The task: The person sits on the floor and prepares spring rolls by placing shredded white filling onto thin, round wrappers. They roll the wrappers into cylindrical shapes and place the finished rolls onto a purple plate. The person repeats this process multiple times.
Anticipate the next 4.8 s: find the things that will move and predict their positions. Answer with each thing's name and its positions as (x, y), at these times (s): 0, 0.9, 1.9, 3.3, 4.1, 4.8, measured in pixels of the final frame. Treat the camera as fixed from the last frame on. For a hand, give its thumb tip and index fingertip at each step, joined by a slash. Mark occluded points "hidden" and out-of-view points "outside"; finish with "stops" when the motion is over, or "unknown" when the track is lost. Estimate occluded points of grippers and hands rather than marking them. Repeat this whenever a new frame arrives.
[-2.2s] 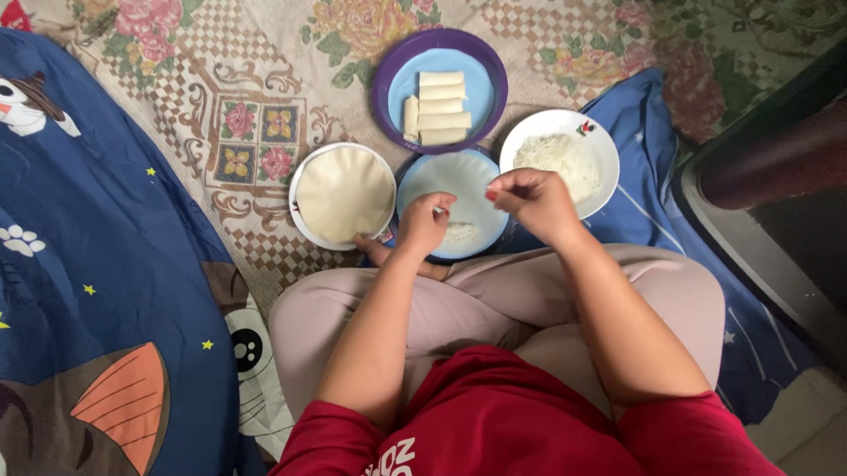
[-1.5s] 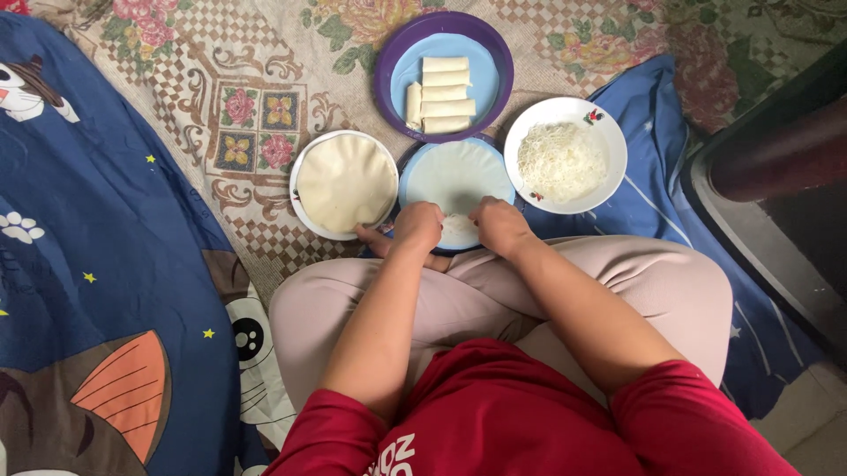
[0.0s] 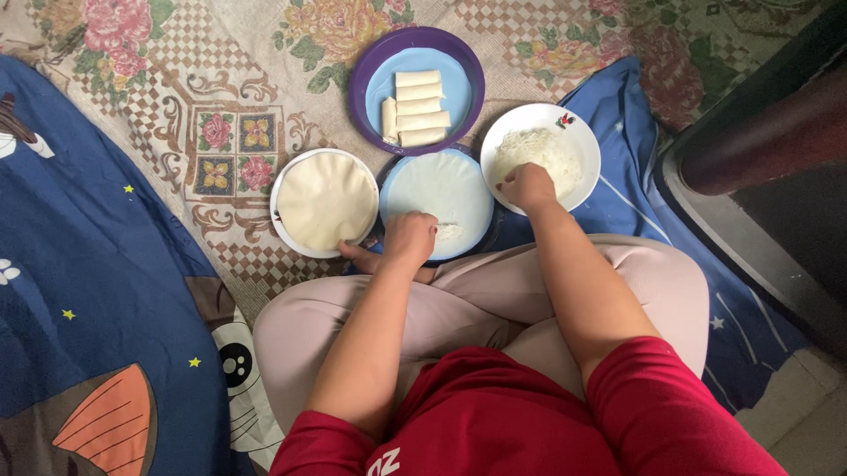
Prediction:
pinch of shredded white filling: hidden hidden hidden (559, 162) (560, 132) (594, 101)
left hand: (431, 229)/(435, 231) (423, 216)/(428, 217) (432, 231)/(437, 217) (438, 227)/(439, 219) (441, 222)/(441, 214) (442, 220)/(444, 213)
right hand: (503, 186)/(506, 180) (479, 189)/(471, 185) (470, 226)/(453, 221) (561, 162)/(563, 153) (572, 132)/(569, 125) (610, 77)/(612, 79)

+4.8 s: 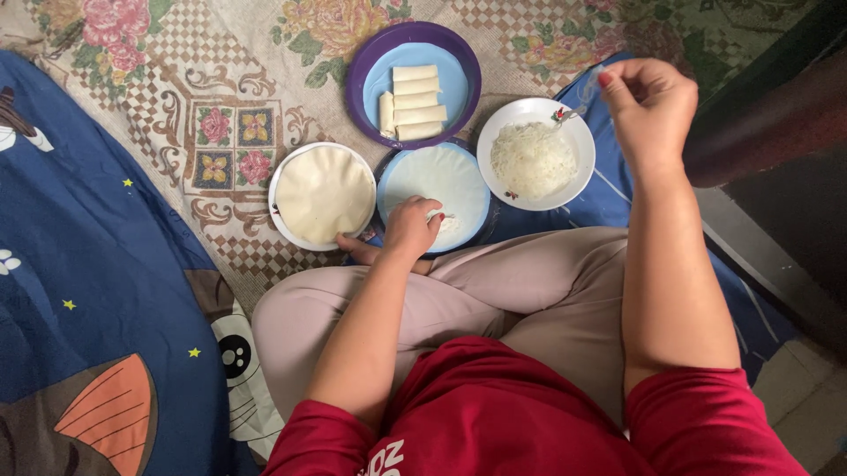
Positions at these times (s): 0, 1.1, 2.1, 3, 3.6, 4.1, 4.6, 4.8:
pinch of shredded white filling: (586, 95) (437, 213) hidden hidden hidden hidden hidden hidden
left hand: (438, 215)/(440, 208) (435, 218)/(434, 212) (420, 226)/(422, 227) (386, 224)/(380, 226) (414, 209)/(413, 210) (425, 213)/(429, 212) stops
right hand: (602, 72)/(604, 74) (448, 212)/(444, 208) (462, 223)/(460, 225) (471, 204)/(466, 200) (486, 205)/(485, 202) (483, 208)/(488, 206) (481, 210)/(483, 208) (471, 208)/(474, 206)

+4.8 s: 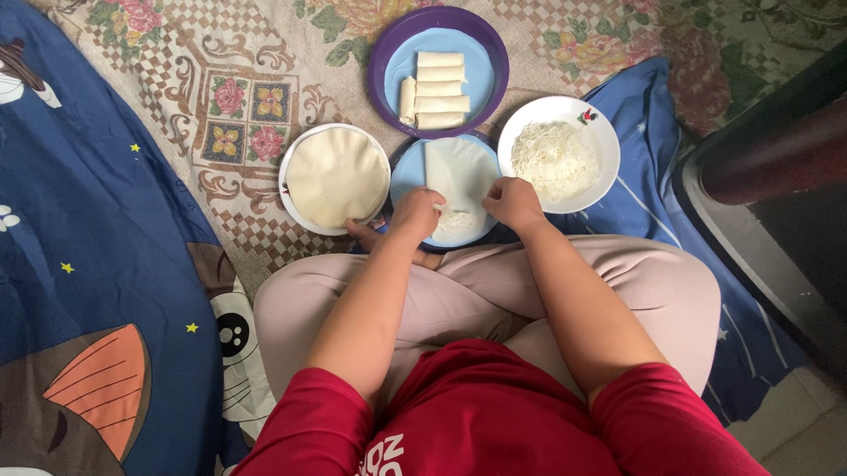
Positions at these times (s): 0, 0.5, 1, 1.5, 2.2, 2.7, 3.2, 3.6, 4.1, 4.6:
left hand: (438, 209)/(443, 203) (437, 210)/(444, 197) (439, 211)/(448, 210) (444, 205)/(442, 210) (438, 207)/(437, 214) (449, 233)/(448, 213) (445, 217)/(444, 209) (445, 210)/(445, 201) (439, 204)/(441, 197) (441, 220)/(443, 210)
right hand: (488, 202)/(491, 201) (457, 209)/(460, 206) (462, 205)/(457, 207) (462, 231)/(464, 236) (455, 229)/(454, 233) (458, 215)/(457, 216) (461, 215)/(459, 211) (461, 206)/(456, 204) (466, 197)/(460, 202) (462, 218)/(461, 204)

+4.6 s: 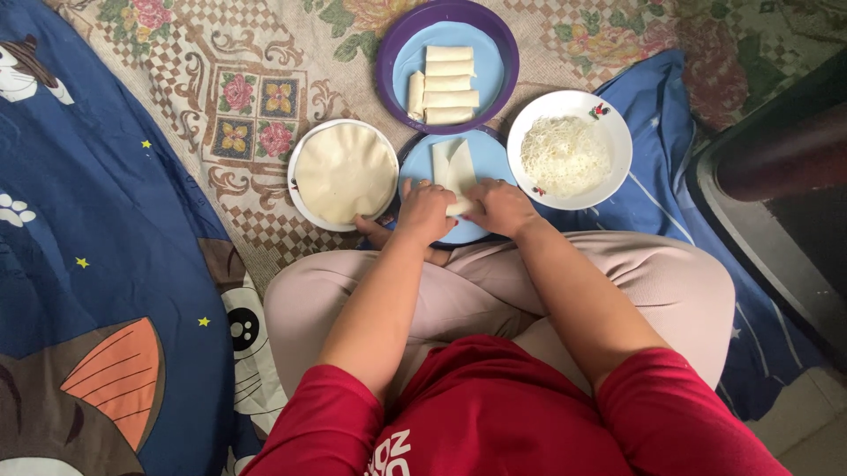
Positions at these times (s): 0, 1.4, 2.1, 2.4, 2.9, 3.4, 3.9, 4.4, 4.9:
left hand: (450, 216)/(452, 206) (443, 195)/(444, 204) (437, 189)/(434, 185) (435, 189)/(433, 185) (437, 201)/(441, 195) (442, 193)/(441, 191) (435, 206)/(428, 200) (452, 196)/(444, 192) (452, 173)/(444, 175)
right hand: (471, 214)/(470, 200) (481, 193)/(475, 195) (482, 197)/(471, 193) (475, 202)/(470, 193) (477, 201)/(470, 193) (480, 192)/(475, 186) (466, 206)/(465, 190) (463, 196)/(462, 188) (460, 188)/(458, 184)

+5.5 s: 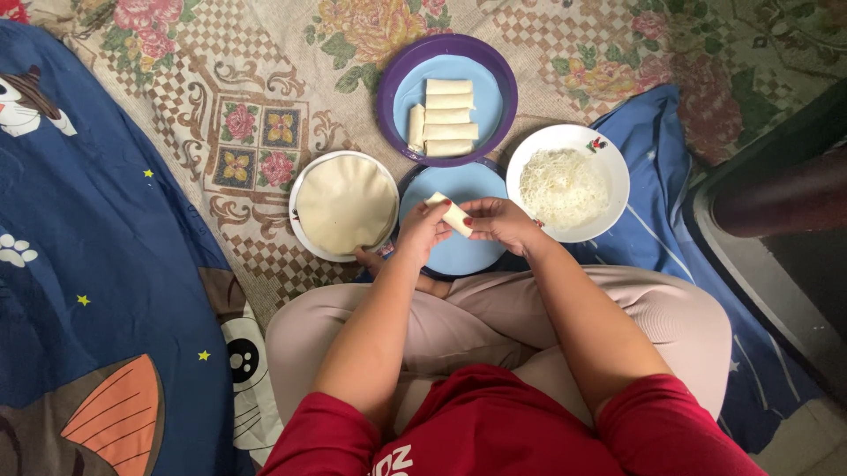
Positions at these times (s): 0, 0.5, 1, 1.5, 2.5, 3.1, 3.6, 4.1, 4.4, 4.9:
thin round spring roll wrapper with filling: (451, 216) (462, 207) (492, 103) (477, 112) stops
thin round spring roll wrapper: (347, 205) (347, 205) (347, 205) (347, 205) (347, 205) (347, 205) (340, 193) (343, 193) (344, 187) (418, 193)
left hand: (453, 201)/(440, 200) (451, 185)/(438, 187) (457, 186)/(454, 196) (467, 186)/(465, 202) (461, 194)/(458, 199) (363, 191)/(362, 186) (373, 224)/(376, 219) (368, 221)/(370, 218) (358, 202)/(357, 201) (388, 163)/(397, 154)
right hand: (461, 223)/(460, 209) (459, 214)/(464, 208) (498, 114)/(501, 108) (480, 119)/(493, 118) (510, 145)/(499, 133) (506, 238)/(504, 225) (498, 233)/(497, 221) (498, 233)/(497, 220) (497, 233)/(497, 220) (481, 210)/(481, 212)

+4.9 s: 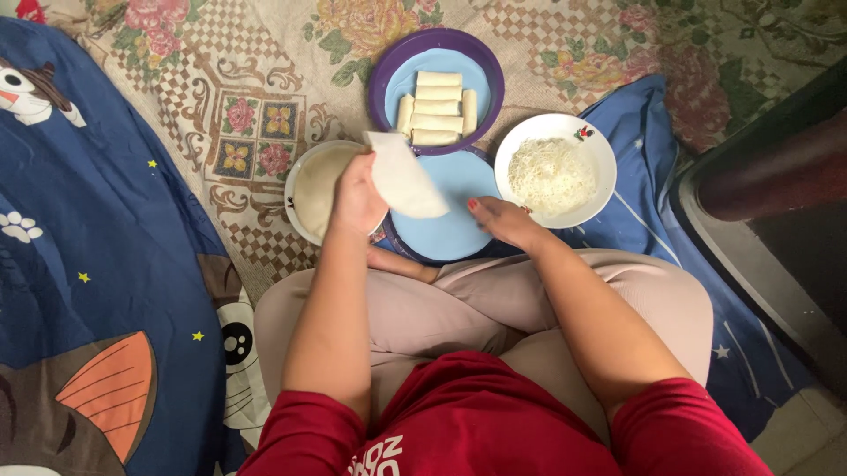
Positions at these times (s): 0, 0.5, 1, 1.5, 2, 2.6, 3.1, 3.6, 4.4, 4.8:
thin round spring roll wrapper: (404, 178) (451, 181) (439, 127) (453, 199) (449, 199) stops
left hand: (376, 150)/(384, 142) (407, 180)/(420, 183) (438, 178)/(436, 173) (421, 200)/(414, 189) (401, 195)/(404, 190) (455, 228)/(440, 193) (451, 230)/(436, 191) (451, 245)/(439, 226) (448, 258)/(437, 254) (443, 254)/(439, 255)
right hand: (469, 200)/(472, 203) (477, 188)/(496, 171) (490, 186)/(497, 165) (486, 208)/(479, 194) (486, 224)/(479, 204) (482, 228)/(481, 200) (485, 230)/(478, 201) (487, 223)/(475, 212) (478, 229)/(476, 220) (473, 236)/(474, 226)

